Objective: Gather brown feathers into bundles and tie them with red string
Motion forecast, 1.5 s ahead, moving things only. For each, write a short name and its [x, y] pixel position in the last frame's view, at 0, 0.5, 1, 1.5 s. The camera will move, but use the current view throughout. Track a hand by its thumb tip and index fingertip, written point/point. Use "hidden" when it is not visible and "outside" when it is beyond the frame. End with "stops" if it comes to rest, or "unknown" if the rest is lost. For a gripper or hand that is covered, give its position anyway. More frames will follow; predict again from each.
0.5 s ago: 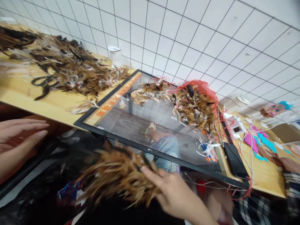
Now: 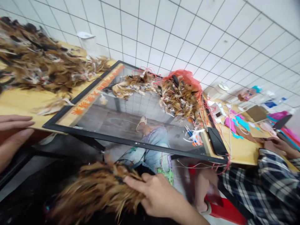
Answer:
brown and black feather bundle: [96, 191] [170, 124] [163, 124] [160, 118]
clump of loose brown and white feathers: [127, 88] [127, 88] [138, 80] [143, 76]
right hand: [148, 197]/[132, 174] [186, 153]/[185, 137] [183, 150]/[179, 133] [178, 144]/[174, 128]

